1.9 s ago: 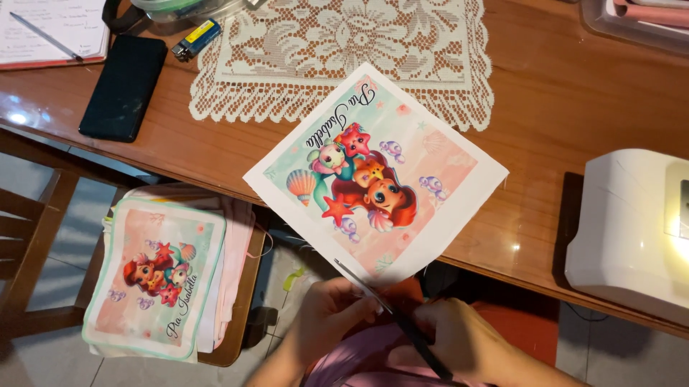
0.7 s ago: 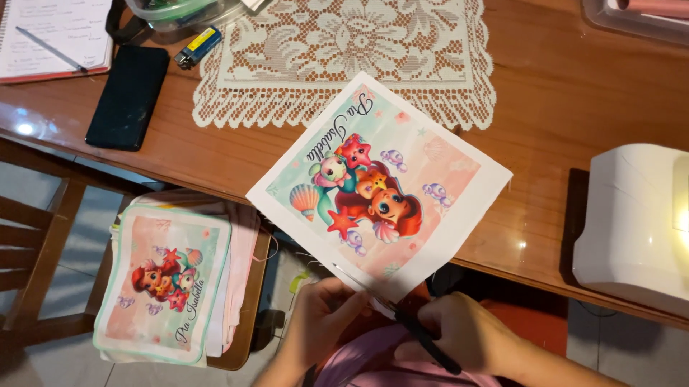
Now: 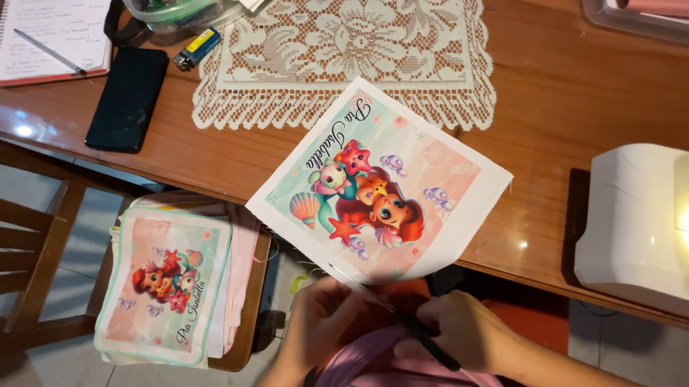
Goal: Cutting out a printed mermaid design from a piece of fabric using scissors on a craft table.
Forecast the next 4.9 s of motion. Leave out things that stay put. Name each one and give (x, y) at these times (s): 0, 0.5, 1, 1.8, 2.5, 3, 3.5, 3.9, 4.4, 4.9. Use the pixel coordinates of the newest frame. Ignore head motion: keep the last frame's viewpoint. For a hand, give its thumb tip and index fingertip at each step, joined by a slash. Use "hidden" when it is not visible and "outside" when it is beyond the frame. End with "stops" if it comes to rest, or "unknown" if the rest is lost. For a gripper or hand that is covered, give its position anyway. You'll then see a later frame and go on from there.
black-handled scissors: (390, 307) (382, 303) (377, 300) (367, 291) (360, 286) (348, 281) (340, 277) (334, 274) (326, 270) (322, 268)
left hand: (364, 296)/(370, 301) (355, 288)/(366, 301) (360, 292)/(365, 302) (359, 295)/(361, 302) (358, 295)/(365, 293) (359, 295)/(355, 306) (366, 307)/(374, 293) stops
right hand: (399, 349)/(439, 347) (388, 350)/(428, 343) (382, 349)/(427, 335) (374, 337)/(416, 325) (369, 331)/(407, 327) (364, 327)/(398, 319) (349, 322)/(394, 311) (339, 323)/(386, 306) (332, 318)/(379, 303) (323, 316)/(372, 303)

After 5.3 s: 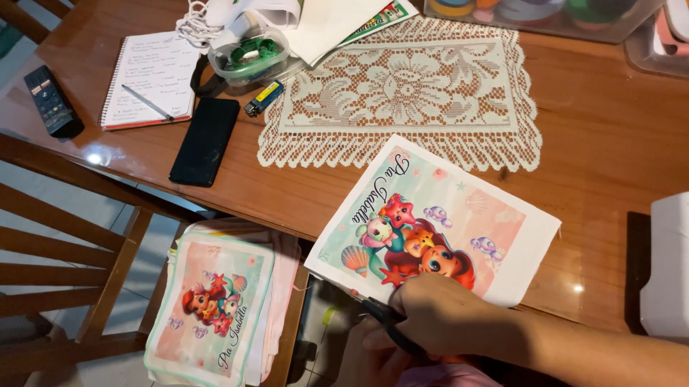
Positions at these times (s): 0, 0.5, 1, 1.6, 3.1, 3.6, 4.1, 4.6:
white fabric with mermaid print: (426, 236) (426, 239) (423, 241) (420, 242) (419, 197) (433, 202) (432, 181) (419, 185)
black-handled scissors: (362, 300) (357, 294) (348, 290) (344, 292) (504, 183) (595, 283) (588, 328) (516, 355)
left hand: (416, 339)/(414, 330) (419, 334)/(428, 348) (414, 333)/(425, 335) (414, 332)/(423, 336) unknown
right hand: (370, 344)/(412, 343) (402, 324)/(409, 331) (385, 316)/(405, 313) (373, 317)/(398, 320) (480, 234)/(528, 229) (553, 330)/(555, 300) (554, 381)/(559, 356) (535, 383)/outside

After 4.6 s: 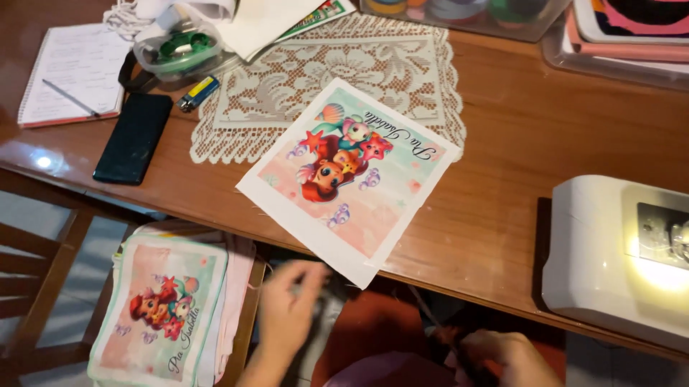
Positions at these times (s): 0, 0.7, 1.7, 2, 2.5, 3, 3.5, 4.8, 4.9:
white fabric with mermaid print: (349, 176) (339, 173) (339, 175) (340, 176) (334, 185) (341, 187) (342, 190) (346, 201) (345, 203)
black-handled scissors: (444, 335) (374, 320) (369, 317) (370, 318) (365, 317) (364, 317) (361, 314) (349, 311) (347, 311)
left hand: (313, 268)/(323, 278) (329, 278)/(340, 272) (335, 284)/(344, 270) (335, 285)/(345, 274) (341, 289)/(366, 302) (342, 296)/(348, 298) (342, 300)/(344, 300) (334, 307)/(335, 312) (334, 308)/(334, 314)
right hand: (459, 360)/(447, 366) (368, 369)/(390, 376) (359, 360)/(405, 356) (361, 358)/(407, 360) (356, 369)/(403, 361) (358, 362)/(397, 362) (355, 354)/(399, 358) (351, 358)/(388, 356) (350, 361)/(389, 356)

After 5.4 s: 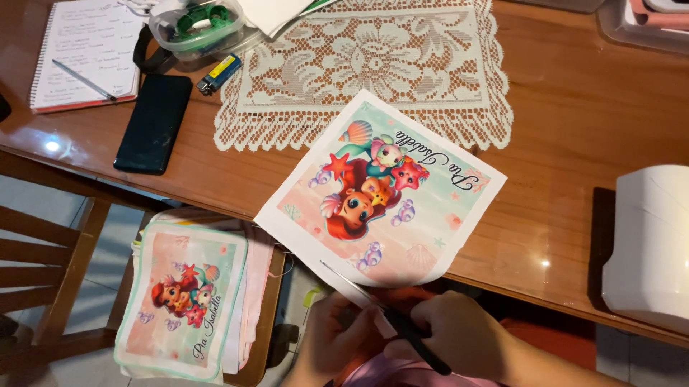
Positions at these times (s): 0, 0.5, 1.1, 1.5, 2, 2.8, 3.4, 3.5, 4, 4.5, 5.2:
black-handled scissors: (381, 307) (377, 302) (374, 300) (366, 298) (359, 293) (348, 288) (332, 286) (329, 284) (323, 279) (317, 275) (307, 268)
left hand: (373, 310)/(375, 314) (351, 288)/(360, 301) (350, 285)/(359, 304) (352, 291)/(359, 311) (353, 293)/(360, 303) (358, 295)/(363, 303) (356, 305)/(366, 295) (355, 309)/(369, 292) (356, 309)/(367, 298) (361, 308)/(364, 318) (366, 303)/(375, 317)
right hand: (391, 352)/(425, 353) (383, 356)/(424, 347) (383, 347)/(425, 345) (375, 344)/(414, 337) (363, 342)/(406, 331) (355, 335)/(398, 326) (340, 332)/(382, 328) (331, 333)/(379, 331) (323, 326)/(375, 324) (316, 320)/(367, 325) (312, 308)/(353, 310)

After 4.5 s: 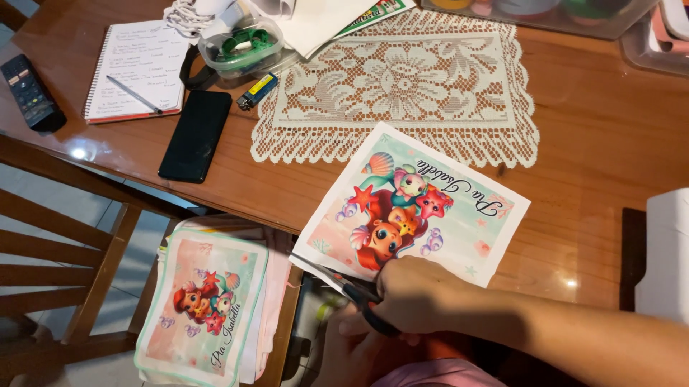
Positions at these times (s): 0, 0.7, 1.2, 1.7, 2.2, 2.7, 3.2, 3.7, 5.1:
white fabric with mermaid print: (409, 219) (409, 220) (409, 221) (418, 209) (404, 195) (411, 199) (433, 219) (446, 225) (462, 270)
black-handled scissors: (346, 285) (336, 278) (333, 272) (395, 167) (564, 150) (597, 266) (504, 292) (491, 283) (497, 304)
left hand: (386, 320)/(388, 330) (391, 315)/(398, 330) (396, 318)/(402, 318) (345, 336)/(341, 337) (439, 326)/(431, 297) (409, 289)/(418, 283) (440, 272)/(453, 269) (456, 284)/(463, 280) (457, 302)/(473, 290)
right hand: (344, 329)/(395, 336) (341, 317)/(380, 321) (337, 315)/(384, 310) (389, 210)/(428, 197) (508, 193)/(511, 184) (552, 309)/(548, 290) (509, 338)/(540, 301) (494, 331)/(534, 295) (506, 347)/(561, 325)

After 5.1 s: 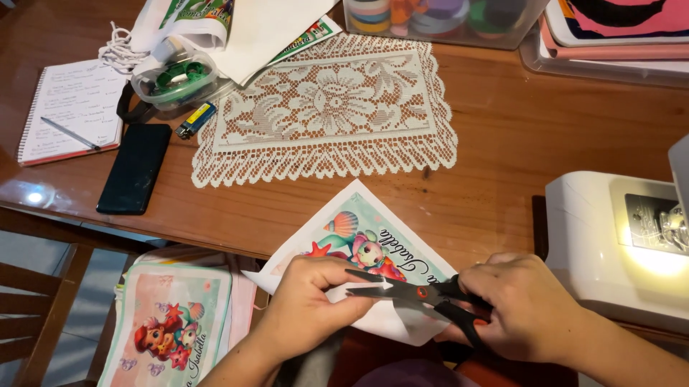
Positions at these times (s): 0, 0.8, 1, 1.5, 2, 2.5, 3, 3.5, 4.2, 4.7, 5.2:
white fabric with mermaid print: (361, 263) (365, 279) (379, 284) (404, 325) (392, 332) (395, 367) (399, 366) (391, 374) (390, 377) (396, 380) (408, 371)
black-handled scissors: (426, 295) (426, 301) (432, 296) (456, 279) (494, 314) (434, 318) (436, 323) (444, 327) (450, 331) (449, 332) (422, 293)
left hand: (373, 295)/(387, 282) (391, 309)/(391, 305) (393, 310)/(387, 313) (374, 343)/(365, 325) (350, 302)/(356, 294) (401, 336)/(414, 330) (400, 335)/(407, 341) (399, 339)/(411, 332) (401, 346)/(391, 344) (413, 353)/(393, 352) (419, 353)/(411, 327)
right hand: (436, 333)/(481, 306) (446, 334)/(485, 306) (451, 329)/(495, 308) (440, 318)/(463, 319) (490, 361)/(497, 348) (440, 377)/(482, 333) (457, 353)/(483, 337) (460, 370)/(508, 347) (471, 373)/(514, 349) (476, 365)/(521, 341) (430, 354)/(450, 350)

